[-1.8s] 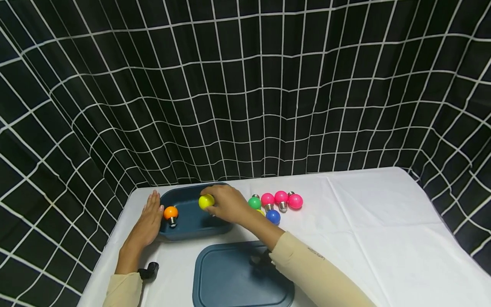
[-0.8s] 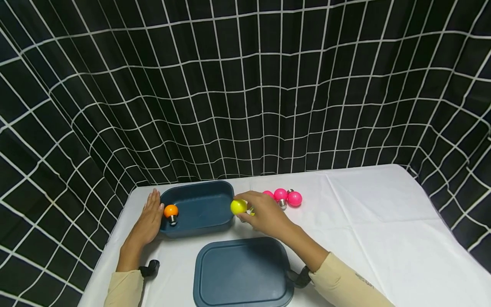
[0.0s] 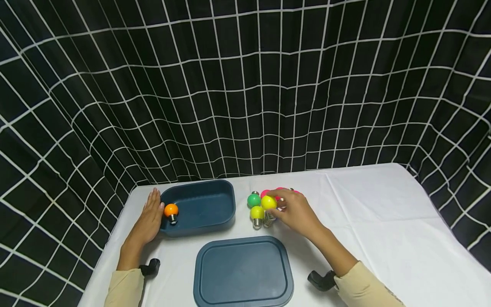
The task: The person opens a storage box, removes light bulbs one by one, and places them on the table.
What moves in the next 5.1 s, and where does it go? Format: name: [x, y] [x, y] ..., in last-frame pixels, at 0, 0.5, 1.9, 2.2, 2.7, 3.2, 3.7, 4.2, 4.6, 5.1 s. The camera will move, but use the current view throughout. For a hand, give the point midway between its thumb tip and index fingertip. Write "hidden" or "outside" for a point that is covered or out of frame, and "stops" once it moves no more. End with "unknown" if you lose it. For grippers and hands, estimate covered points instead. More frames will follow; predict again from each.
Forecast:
yellow light bulb: [269, 205] [282, 205] [286, 211] stops
right hand: [276, 198] [289, 198] [294, 203] [294, 202] [291, 196] [277, 203] [247, 210] [219, 207] [204, 203] [194, 201]

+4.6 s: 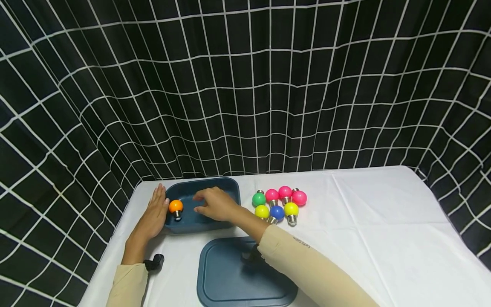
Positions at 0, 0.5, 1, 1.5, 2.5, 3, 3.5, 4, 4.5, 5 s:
orange light bulb: [176, 209] [176, 209] [176, 209] [176, 210] [181, 212] [189, 206] [200, 201] [210, 201] [223, 206] [243, 208]
right hand: [209, 200] [199, 198] [194, 199] [193, 201] [197, 205] [205, 198] [215, 194] [224, 193] [236, 198] [254, 200]

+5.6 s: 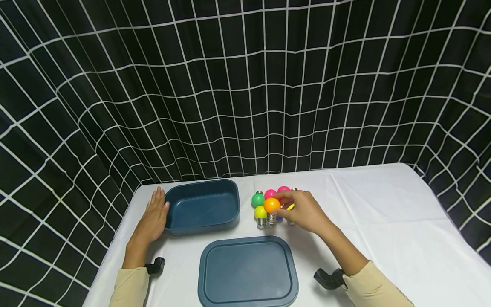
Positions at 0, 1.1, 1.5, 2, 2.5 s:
orange light bulb: [272, 208] [304, 208] stops
right hand: [281, 201] [310, 200] [314, 202] stops

